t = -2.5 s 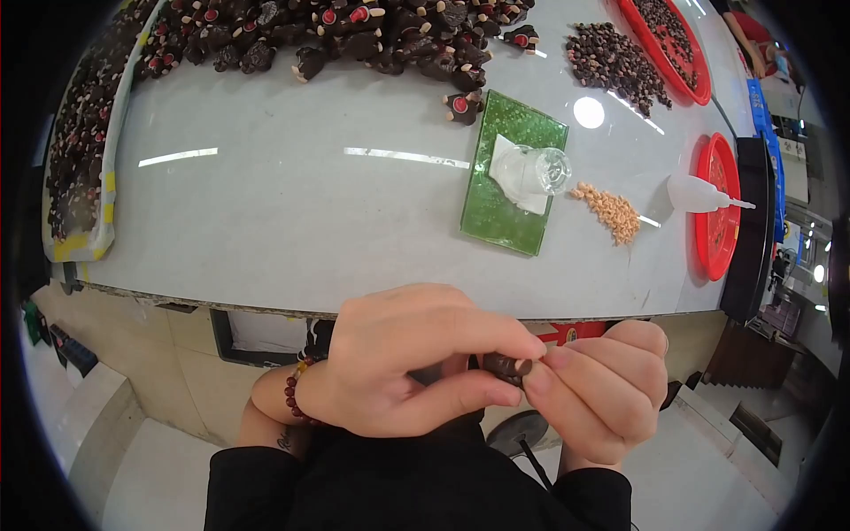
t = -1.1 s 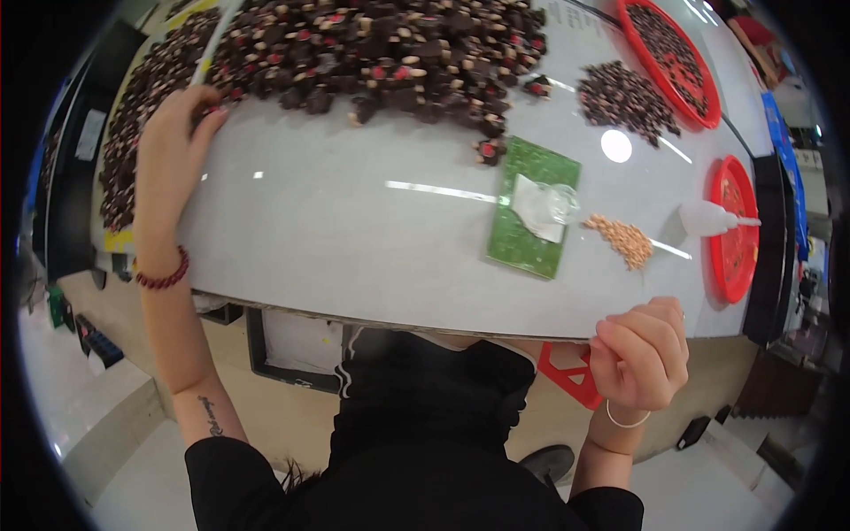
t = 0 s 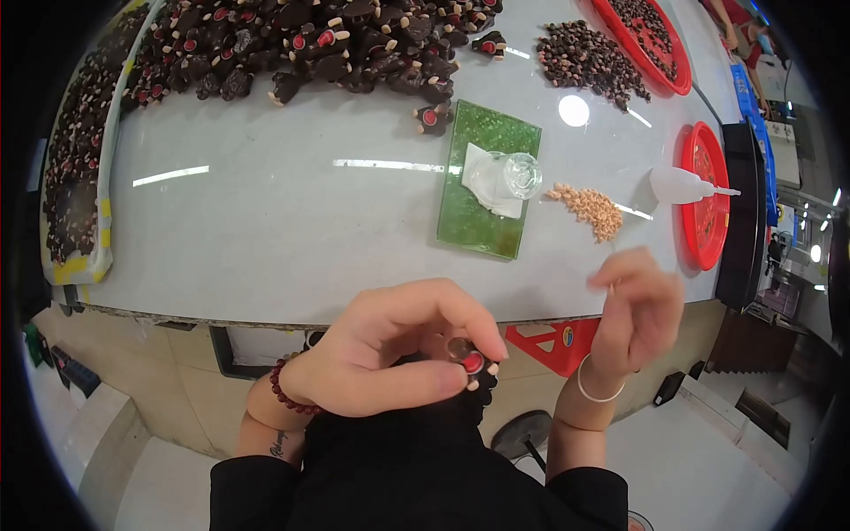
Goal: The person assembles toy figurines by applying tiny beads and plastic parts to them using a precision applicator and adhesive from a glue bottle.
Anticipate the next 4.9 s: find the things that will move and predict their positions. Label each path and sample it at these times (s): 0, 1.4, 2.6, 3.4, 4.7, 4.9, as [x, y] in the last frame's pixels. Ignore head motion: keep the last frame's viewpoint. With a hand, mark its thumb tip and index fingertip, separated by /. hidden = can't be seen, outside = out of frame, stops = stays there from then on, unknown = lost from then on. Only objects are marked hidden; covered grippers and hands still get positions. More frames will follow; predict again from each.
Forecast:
brown toy figurine with red spot: [470, 361] [438, 344] [468, 339] [441, 352] [475, 346] [464, 356]
tiny beige bead: hidden [541, 198] [499, 348] [475, 356] hidden hidden
left hand: [468, 371]/[486, 350] [432, 367]/[454, 339] [440, 308]/[487, 321] [406, 338]/[458, 342] [486, 369]/[503, 344] [490, 367]/[479, 342]
right hand: [593, 287]/[604, 279] [557, 203]/[569, 189] [479, 331]/[505, 339] [633, 112]/[630, 100] [496, 349]/[489, 348] [496, 358]/[497, 344]

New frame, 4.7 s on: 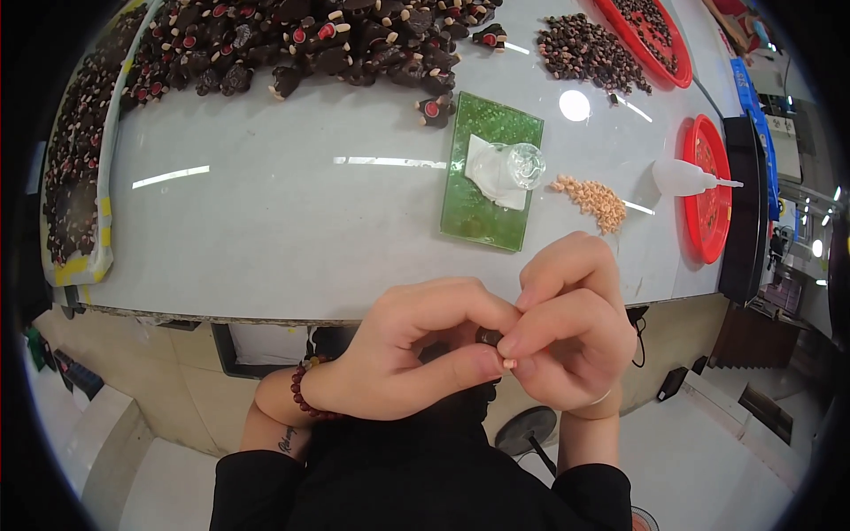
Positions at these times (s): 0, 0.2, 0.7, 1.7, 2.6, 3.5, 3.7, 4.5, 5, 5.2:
brown toy figurine with red spot: [489, 340] [477, 350] [479, 350] [485, 349] [495, 373] [498, 371] [499, 370] [517, 398] [523, 410] [507, 405]
small brown plastic part: [507, 356] [504, 351] [522, 311] [508, 388] [513, 389] [507, 385] hidden hidden hidden hidden
left hand: [500, 363]/[517, 338] [503, 362]/[493, 336] [490, 336]/[480, 296] [476, 395]/[491, 315] [493, 427]/[504, 342] [503, 417]/[512, 344] [510, 396]/[519, 340] [516, 422]/[535, 371] [524, 439]/[544, 388] [510, 434]/[521, 385]
right hand: [509, 343]/[505, 341] [509, 352]/[512, 337] [531, 303]/[538, 285] [509, 358]/[516, 376] [511, 367]/[516, 383] [523, 370]/[515, 383] [524, 368]/[510, 380] [515, 382]/[522, 393] [506, 396]/[533, 395] [497, 400]/[520, 398]

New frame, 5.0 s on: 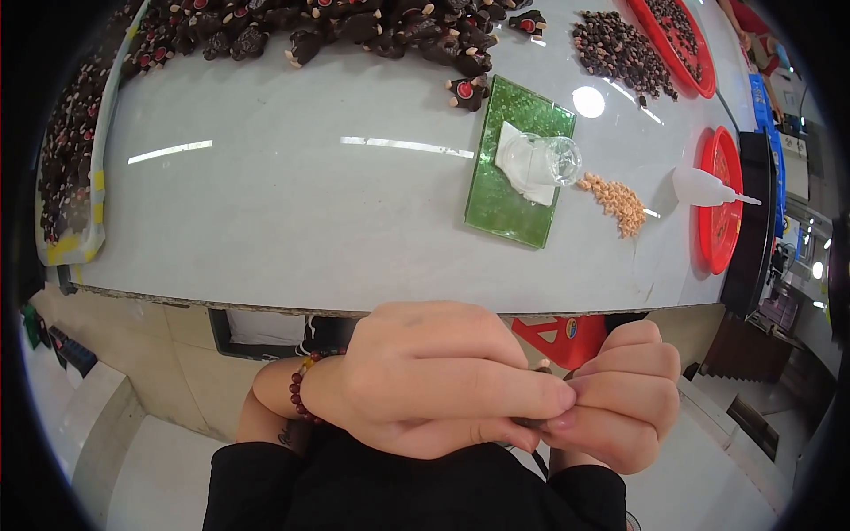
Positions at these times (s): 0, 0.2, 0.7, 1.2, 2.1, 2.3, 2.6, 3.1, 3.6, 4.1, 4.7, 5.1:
brown toy figurine with red spot: [534, 419] [518, 414] [83, 107] hidden hidden hidden hidden hidden hidden hidden hidden hidden
brown toy figurine with red spot: hidden hidden hidden [148, 92] [504, 363] [498, 358] [499, 352] [492, 361] [483, 355] [470, 357] [490, 346] [484, 352]
tiny beige bead: hidden hidden hidden hidden hidden hidden hidden [597, 205] [567, 185] [552, 253] [521, 355] hidden
left hand: [533, 449]/[558, 399] [519, 444]/[535, 394] unknown
right hand: [515, 402]/[547, 406] [506, 407]/[534, 409] [552, 346]/[581, 345] [627, 281]/[642, 283] [622, 338]/[632, 331] [605, 303]/[613, 300] [611, 263]/[615, 255] [603, 206]/[616, 198] [591, 185]/[600, 173] [578, 265]/[599, 259] [513, 323]/[539, 332] [517, 342]/[548, 342]

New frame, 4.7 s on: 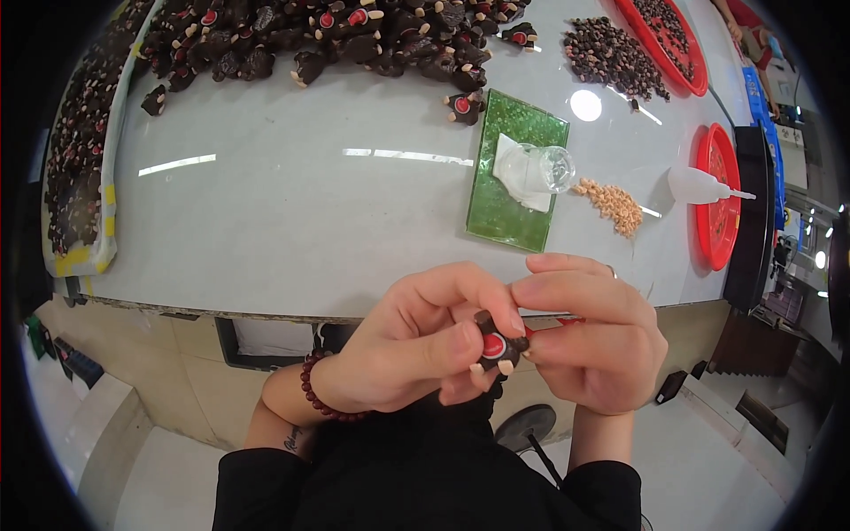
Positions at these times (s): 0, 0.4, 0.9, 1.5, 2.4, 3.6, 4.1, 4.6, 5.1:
brown toy figurine with red spot: [497, 345] [491, 351] [490, 357] [503, 360] [454, 309] [500, 353] [502, 361] [502, 356] [508, 366]
small brown plastic part: [634, 105] [634, 105] [638, 101] [515, 362] [573, 180] [524, 386] [515, 377] hidden hidden
left hand: [453, 333]/[506, 325] [459, 340]/[505, 331] [475, 365]/[519, 343] [508, 393]/[501, 346] [451, 336]/[474, 278] [489, 406]/[507, 327] [493, 409]/[505, 336] [511, 380]/[515, 327] [510, 381]/[520, 344]
right hand: [518, 324]/[542, 330] [522, 341]/[551, 340] [644, 104]/[644, 100] [514, 362]/[523, 352] [584, 190]/[590, 183] [526, 356]/[538, 378] [522, 351]/[528, 368] [523, 354]/[526, 366] [515, 356]/[531, 358]

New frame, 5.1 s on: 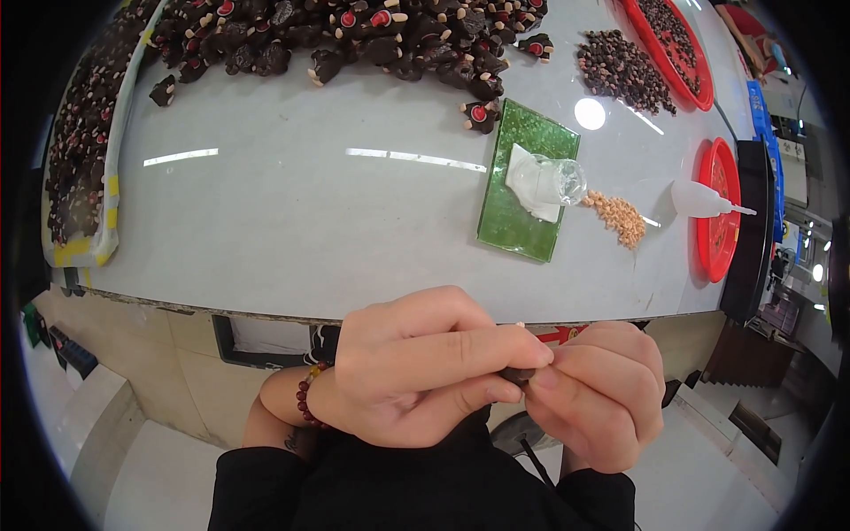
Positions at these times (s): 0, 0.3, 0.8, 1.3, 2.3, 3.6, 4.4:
brown toy figurine with red spot: [163, 92] [163, 92] [163, 92] [163, 92] [499, 396] [500, 361] [517, 359]
tiny beige bead: hidden hidden hidden hidden [627, 245] hidden [548, 365]
left hand: [518, 388]/[529, 352] [524, 402]/[531, 358] [520, 443]/[530, 373] unknown
right hand: [522, 363]/[541, 366] [519, 386]/[544, 377] [520, 405]/[552, 395] [578, 325]/[596, 327] [631, 258]/[639, 251] [572, 291]/[598, 292] [512, 347]/[547, 347]

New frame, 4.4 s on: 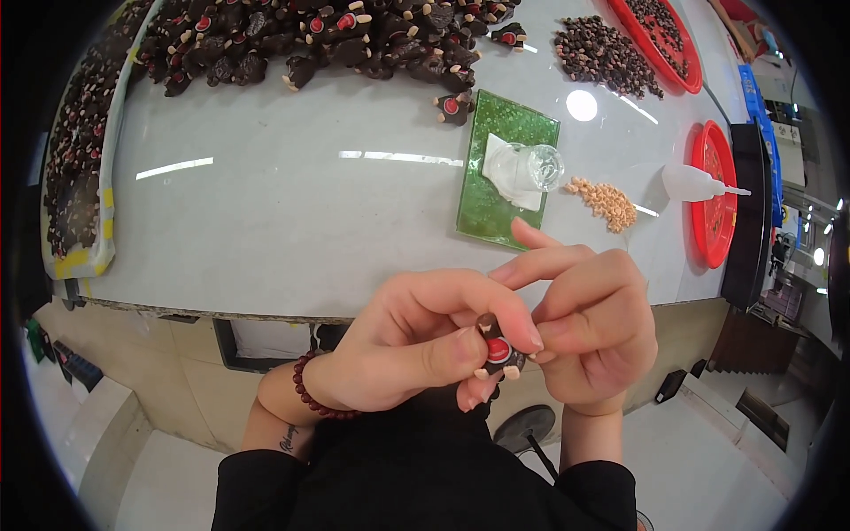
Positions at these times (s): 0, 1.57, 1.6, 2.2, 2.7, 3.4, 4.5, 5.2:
brown toy figurine with red spot: [498, 349] [505, 358] [506, 358] [479, 343] [461, 312] [493, 335] [457, 366] hidden
brown toy figurine with red spot: [177, 84] [177, 84] [177, 84] [177, 84] [177, 84] [177, 84] [177, 84] [154, 106]
small brown plastic part: hidden [522, 362] [522, 364] [518, 342] [563, 179] [517, 374] hidden hidden
left hand: [471, 340]/[531, 338] [511, 372]/[514, 356] [513, 374]/[515, 357] [504, 367]/[506, 339] [464, 341]/[473, 292] [481, 380]/[501, 304] [467, 371]/[460, 332] [171, 105]/[161, 98]
right hand: [497, 338]/[531, 336] [516, 362]/[532, 343] [517, 363]/[533, 341] [519, 327]/[531, 312] [574, 187]/[582, 179] [514, 354]/[530, 365] [522, 361]/[528, 372] [654, 266]/[665, 261]

